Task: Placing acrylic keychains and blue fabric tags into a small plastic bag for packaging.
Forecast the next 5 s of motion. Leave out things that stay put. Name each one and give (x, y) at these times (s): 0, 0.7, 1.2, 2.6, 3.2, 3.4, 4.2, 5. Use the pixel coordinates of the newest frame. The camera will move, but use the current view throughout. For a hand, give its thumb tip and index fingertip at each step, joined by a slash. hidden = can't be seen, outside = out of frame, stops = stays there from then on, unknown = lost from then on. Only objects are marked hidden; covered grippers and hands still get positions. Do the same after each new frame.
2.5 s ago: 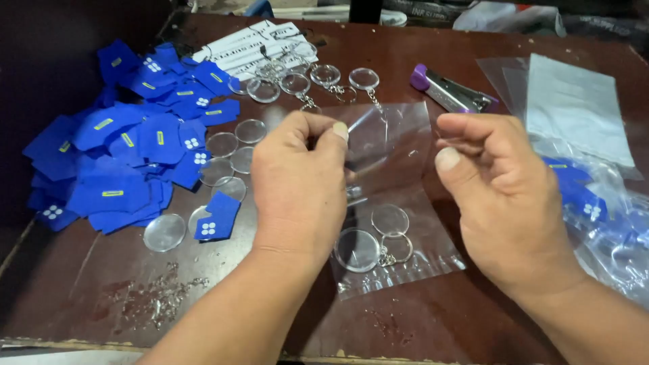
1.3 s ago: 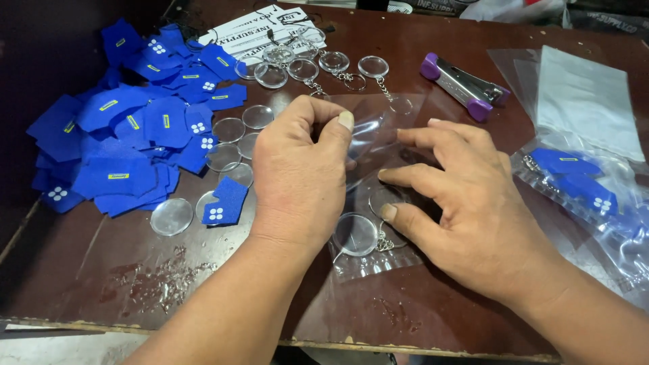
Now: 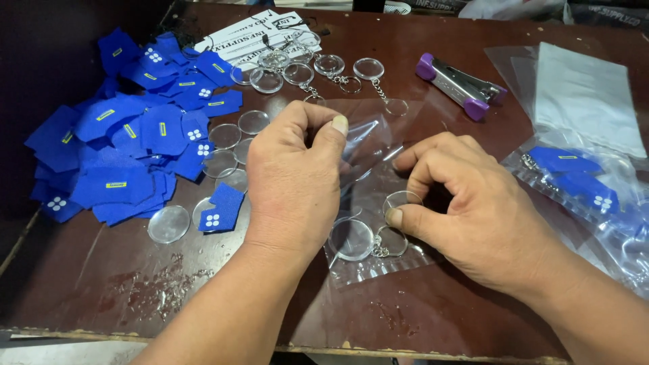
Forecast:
clear plastic bag with keychain: (377, 188) (379, 191) (383, 192) (383, 194) (384, 198) (385, 199) (382, 201) (391, 209)
clear acrylic disc: (403, 208) (424, 167) (413, 165) (439, 133) (458, 62) (412, 71) (426, 91) (426, 104)
left hand: (337, 123)/(346, 132) (339, 123)/(349, 133) (343, 127)/(351, 129) (346, 131)/(352, 139) (349, 136)/(355, 144) (349, 135)/(355, 144) (353, 136)/(359, 147) (355, 142)/(361, 153)
right hand: (394, 218)/(421, 214) (424, 167)/(409, 152) (416, 169)/(403, 171) (440, 135)/(433, 123) (462, 60)/(471, 60) (419, 66)/(423, 74) (434, 83)/(436, 86) (433, 99)/(432, 102)

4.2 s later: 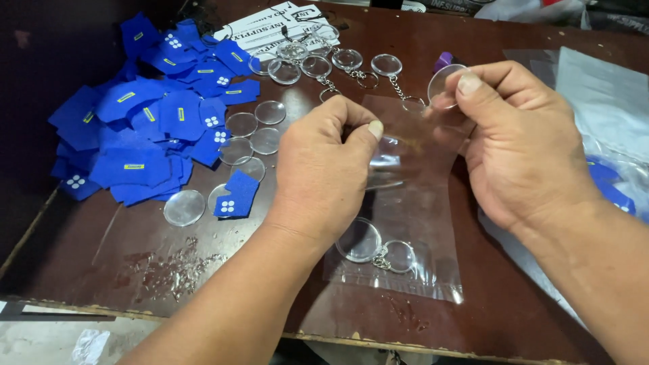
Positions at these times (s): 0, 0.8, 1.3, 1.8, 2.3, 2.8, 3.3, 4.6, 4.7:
clear plastic bag with keychain: (398, 196) (406, 204) (403, 203) (402, 205) (404, 206) (404, 209) (405, 209) (404, 216) (404, 215)
clear acrylic disc: (448, 87) (447, 101) (428, 115) (424, 121) (431, 118) (422, 127) (433, 117) (445, 98) (442, 101)
right hand: (457, 80)/(460, 83) (454, 96)/(453, 98) (434, 107)/(432, 107) (429, 114)/(428, 114) (438, 112)/(437, 107) (422, 129)/(423, 119) (441, 112)/(439, 107) (446, 106)/(457, 102) (445, 105)/(453, 102)

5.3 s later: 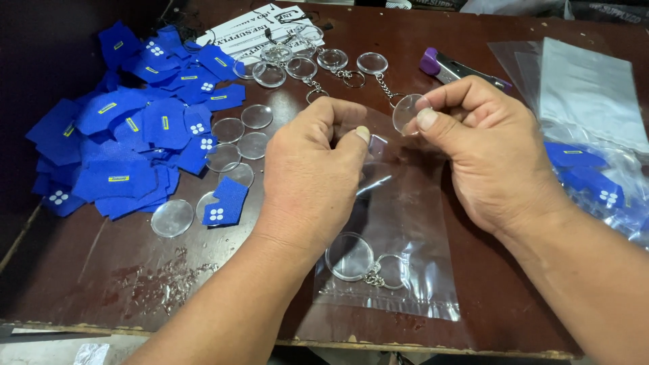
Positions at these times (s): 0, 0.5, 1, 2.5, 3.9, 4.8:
clear acrylic disc: (412, 115) (421, 101) (413, 105) (395, 133) (402, 117) (441, 223)
left hand: (359, 134)/(372, 125) (358, 131)/(369, 139) (360, 130)/(367, 142) (358, 131)/(365, 143) (359, 129)/(366, 141) (355, 126)/(363, 138)
right hand: (416, 115)/(423, 105) (426, 108)/(434, 97) (419, 110)/(427, 99) (402, 127)/(398, 119) (412, 114)/(411, 104) (442, 185)/(428, 174)

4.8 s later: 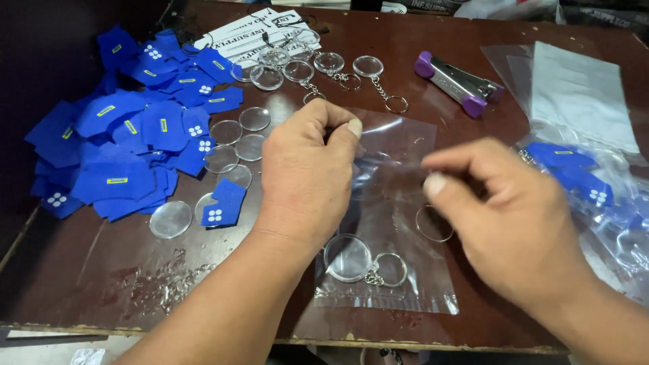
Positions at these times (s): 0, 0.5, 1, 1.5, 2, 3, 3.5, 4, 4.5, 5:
clear plastic bag with keychain: (388, 211) (386, 208) (386, 209) (385, 206) (386, 209) (387, 212) (385, 212) (388, 220) (388, 225) (388, 226)
clear acrylic disc: (435, 222) (432, 217) (447, 208) (449, 208) (452, 213) (471, 165) (472, 147) (459, 98) (406, 118) (424, 113)
left hand: (349, 127)/(357, 139) (348, 126)/(357, 137) (349, 126)/(356, 139) (347, 127)/(354, 142) (350, 126)/(355, 142) (353, 130)/(361, 144) (357, 133)/(361, 146) (360, 134)/(364, 148) (367, 141)/(374, 151) (361, 139)/(372, 147)
right hand: (435, 184)/(422, 174) (434, 235)/(414, 205) (440, 208)/(452, 203) (439, 205)/(453, 201) (442, 211)/(455, 204) (465, 167)/(466, 144) (460, 148)/(473, 143) (460, 98)/(472, 94) (407, 114)/(413, 111) (425, 114)/(423, 99)

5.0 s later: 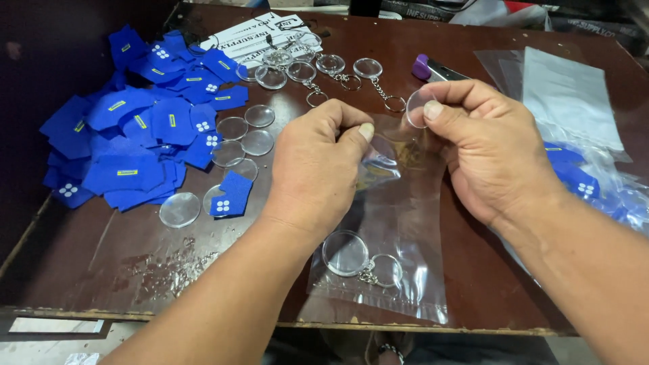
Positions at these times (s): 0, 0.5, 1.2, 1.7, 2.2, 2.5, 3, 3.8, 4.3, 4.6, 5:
clear acrylic disc: (423, 108) (417, 113) (404, 121) (422, 108) (418, 112) (411, 115) (404, 119) (400, 129) (421, 110) (420, 109) (404, 124)
right hand: (423, 110)/(422, 95) (420, 105)/(426, 100) (407, 118)/(410, 112) (426, 106)/(434, 104) (421, 113)/(429, 106) (414, 117)/(425, 112) (412, 124)/(411, 112) (407, 128)/(406, 124) (423, 113)/(427, 101) (420, 118)/(430, 104) (409, 126)/(406, 114)

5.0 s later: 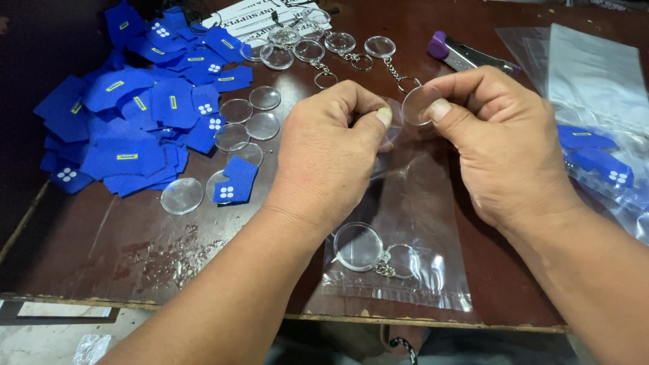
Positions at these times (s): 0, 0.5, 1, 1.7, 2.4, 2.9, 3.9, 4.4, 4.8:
clear plastic bag with keychain: (404, 205) (402, 204) (404, 206) (406, 201) (411, 172) (417, 174) (409, 180) (397, 170) (393, 151)
clear acrylic disc: (421, 105) (419, 112) (445, 77) (426, 71) (420, 74) (422, 89) (407, 118) (416, 120) (409, 141)
left hand: (382, 115)/(391, 126) (381, 115)/(392, 123) (377, 115)/(385, 122) (373, 111)/(381, 118) (383, 88)/(379, 96) (379, 113)/(385, 123) (365, 103)/(376, 108) (351, 87)/(361, 92) (333, 83)/(344, 87)
right hand: (426, 107)/(424, 94) (431, 106)/(422, 93) (456, 78)/(451, 71) (441, 64)/(439, 62) (423, 61)/(425, 59) (428, 84)/(428, 78) (414, 104)/(401, 92) (422, 99)/(422, 73) (419, 100)/(412, 98)

